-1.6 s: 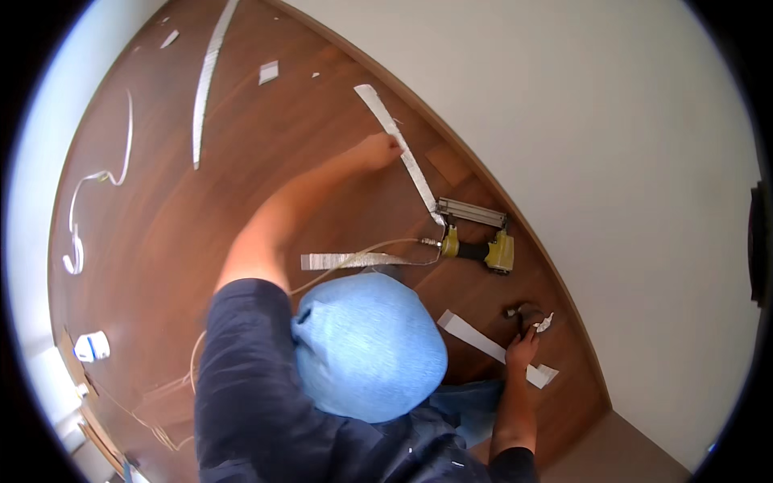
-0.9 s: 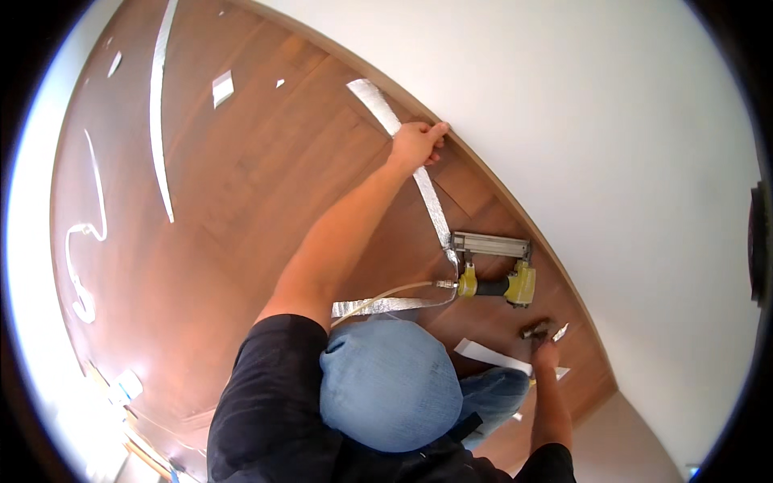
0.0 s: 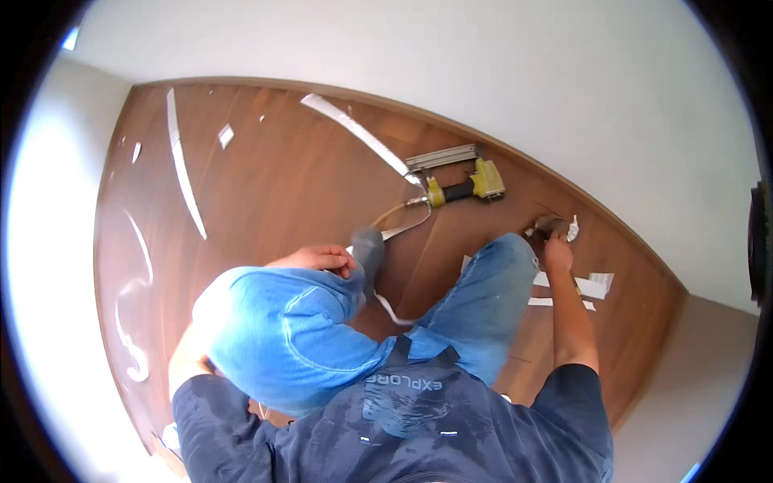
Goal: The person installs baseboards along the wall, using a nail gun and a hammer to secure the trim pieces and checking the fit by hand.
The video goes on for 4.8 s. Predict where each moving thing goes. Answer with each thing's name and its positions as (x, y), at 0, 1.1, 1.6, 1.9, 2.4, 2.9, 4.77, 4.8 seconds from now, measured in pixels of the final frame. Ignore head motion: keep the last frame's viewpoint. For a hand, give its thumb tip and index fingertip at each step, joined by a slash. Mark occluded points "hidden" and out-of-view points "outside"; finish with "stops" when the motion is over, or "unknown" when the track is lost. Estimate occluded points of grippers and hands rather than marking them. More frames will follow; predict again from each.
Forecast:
claw hammer with wooden handle: (547, 232) (551, 290) (368, 72) (373, 76) (371, 79) (523, 225) (523, 247) (523, 247)
yellow pneumatic nail gun with hose: (458, 182) (458, 182) (458, 182) (458, 182) (458, 182) (458, 182) (333, 125) (331, 124)
left hand: (345, 260)/(351, 268) (365, 102)/(364, 124) (366, 98)/(360, 121) (366, 99)/(361, 122) (370, 99)/(365, 122) (367, 101)/(358, 119) (361, 101)/(350, 117) (361, 101)/(349, 117)
right hand: (546, 243)/(555, 236) (538, 277)/(551, 274) (373, 67)/(376, 78) (371, 81)/(377, 74) (365, 87)/(368, 81) (517, 229)/(530, 223) (333, 139)/(344, 119) (332, 138)/(343, 119)

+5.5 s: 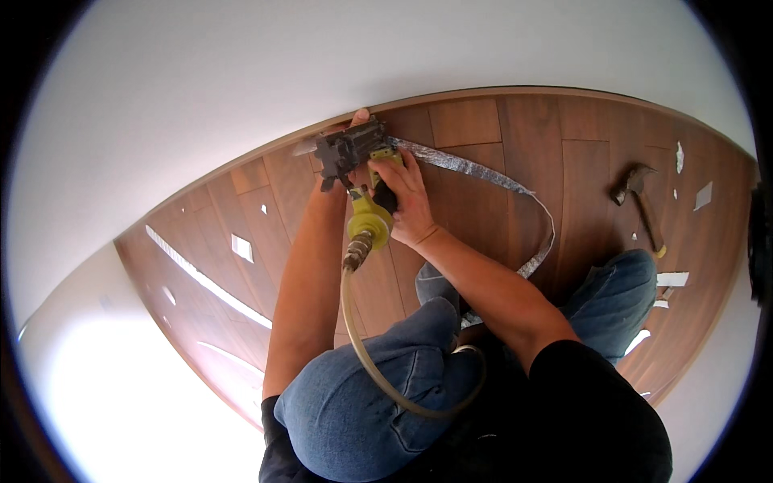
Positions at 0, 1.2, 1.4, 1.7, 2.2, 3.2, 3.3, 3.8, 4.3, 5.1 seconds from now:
yellow pneumatic nail gun with hose: (367, 180) (375, 178) (374, 177) (375, 174) (461, 200) (576, 236) (578, 237) (571, 233) (603, 241) (713, 209)
long silver foil strip: (531, 193) (531, 193) (531, 193) (531, 193) (531, 193) (531, 193) (531, 193) (531, 193) (534, 234) (528, 197)
left hand: (366, 112)/(364, 118) (365, 110)/(369, 118) (367, 113)/(369, 121) (362, 114)/(370, 120) (361, 109)/(366, 118) (355, 133)/(344, 128) (363, 127)/(349, 115) (376, 170)/(365, 154) (496, 148)/(497, 116) (628, 208)/(630, 200)
right hand: (372, 192)/(373, 164) (372, 202)/(375, 164) (371, 200)/(375, 163) (373, 201)/(374, 166) (432, 219)/(442, 170) (518, 248)/(534, 205) (518, 248)/(533, 206) (519, 244)/(534, 206) (535, 240)/(551, 207) (666, 200)/(678, 180)

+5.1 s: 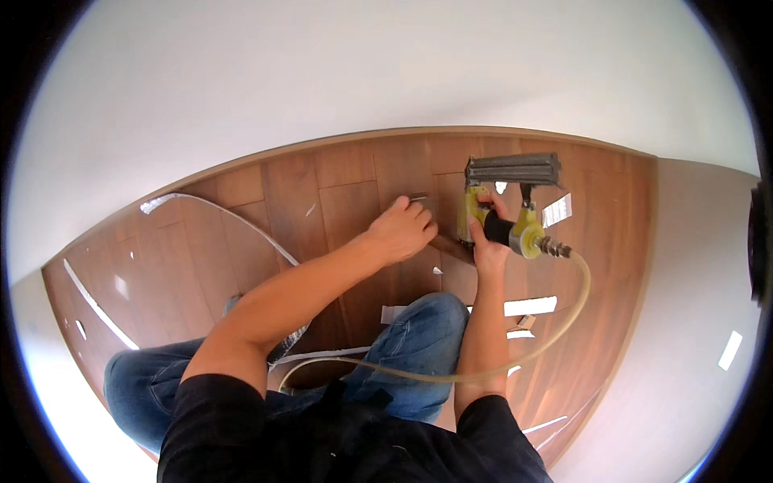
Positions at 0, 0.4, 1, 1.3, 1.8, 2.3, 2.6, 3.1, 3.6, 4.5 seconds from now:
yellow pneumatic nail gun with hose: (504, 211) (484, 195) (479, 190) (478, 187) (477, 188) (476, 188) (476, 188) (484, 186) (430, 190) (248, 264)
left hand: (420, 240)/(426, 232) (412, 213)/(419, 196) (429, 158)/(431, 130) (432, 157)/(431, 128) (431, 157)/(435, 131) (429, 156)/(432, 127) (429, 157)/(432, 128) (428, 153)/(434, 128) (107, 324)/(109, 304) (160, 217)/(153, 196)
right hand: (471, 222)/(488, 198) (456, 205)/(469, 181) (450, 199)/(464, 175) (453, 199)/(466, 172) (452, 198)/(464, 174) (452, 194)/(464, 171) (450, 195)/(463, 170) (455, 195)/(474, 173) (425, 207)/(438, 177) (289, 253)/(264, 240)

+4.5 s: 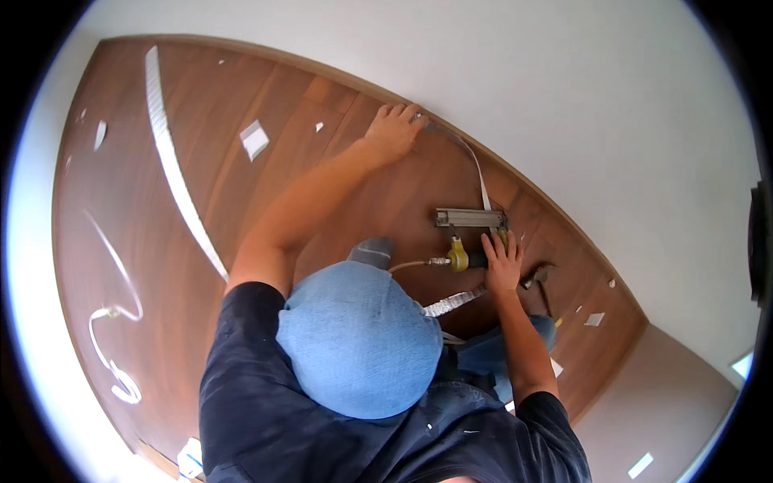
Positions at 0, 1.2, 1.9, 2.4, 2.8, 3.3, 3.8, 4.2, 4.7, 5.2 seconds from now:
claw hammer with wooden handle: (542, 289) (542, 289) (547, 284) (557, 281) (473, 192) (460, 177) (462, 175) (463, 175) (471, 184) (537, 262)
yellow pneumatic nail gun with hose: (476, 245) (460, 244) stops
left hand: (410, 137)/(424, 117) (423, 123)/(414, 128) (419, 111)/(410, 119) (426, 113)/(420, 117) stops
right hand: (493, 256)/(485, 235) (475, 254)/(473, 233) (551, 288)/(569, 275) (559, 294)/(564, 282) (476, 203)/(485, 192) (462, 183)/(470, 173) (465, 183)/(472, 170) (466, 187)/(473, 173) (475, 195)/(482, 178) (533, 267)/(544, 266)

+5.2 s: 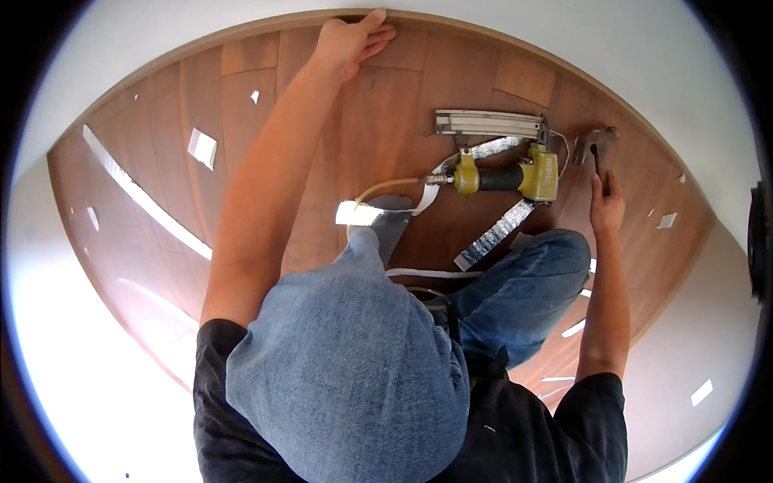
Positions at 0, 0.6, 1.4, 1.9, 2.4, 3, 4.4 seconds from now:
yellow pneumatic nail gun with hose: (499, 167) (499, 167) (499, 167) (499, 167) (498, 163) (399, 108) (371, 84)
left hand: (385, 13)/(378, 19) (380, 13)/(376, 23) (384, 12)/(382, 23) (387, 14)/(387, 23) (389, 12)/(388, 23) (378, 21)/(384, 33) (372, 23)/(384, 28)
right hand: (596, 176)/(608, 170) (525, 203)/(516, 202) (531, 193)/(548, 155) (526, 209)/(548, 170) (528, 176)/(532, 136) (384, 104)/(399, 78) (377, 97)/(390, 67)

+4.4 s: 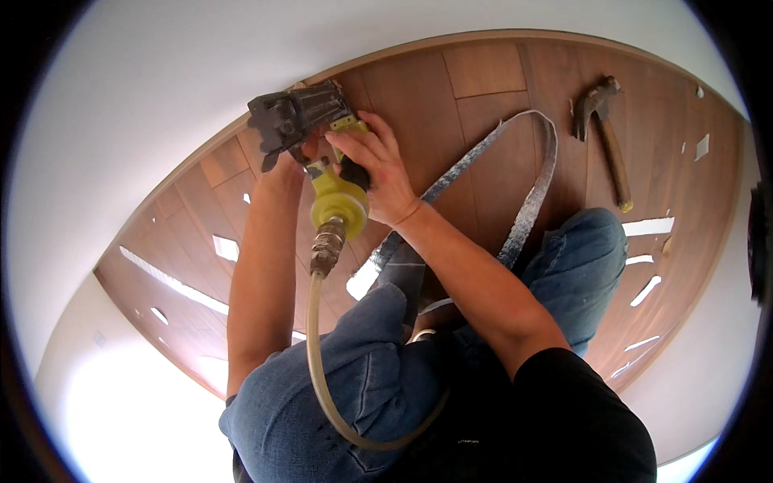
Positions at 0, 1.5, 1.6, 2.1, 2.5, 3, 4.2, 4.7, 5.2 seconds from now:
claw hammer with wooden handle: (605, 138) (605, 138) (605, 138) (605, 138) (605, 138) (605, 138) (605, 138) (605, 138) (626, 130)
yellow pneumatic nail gun with hose: (329, 157) (523, 225) (506, 219) (426, 216) (289, 266) (258, 249) (340, 186) (325, 195) (333, 192)
left hand: (303, 92)/(319, 88) (202, 235)/(199, 228) (205, 264)/(203, 256) (203, 251)/(204, 246) (172, 180)/(190, 180) (175, 173)/(193, 168) (190, 179)/(192, 173) (220, 166)/(222, 160) (237, 139)/(250, 127)
right hand: (338, 168)/(331, 138) (475, 247)/(499, 202) (461, 248)/(477, 203) (417, 241)/(409, 203) (294, 281)/(285, 257) (259, 267)/(241, 238) (377, 183)/(334, 165) (362, 211)/(327, 183) (617, 134)/(638, 120)

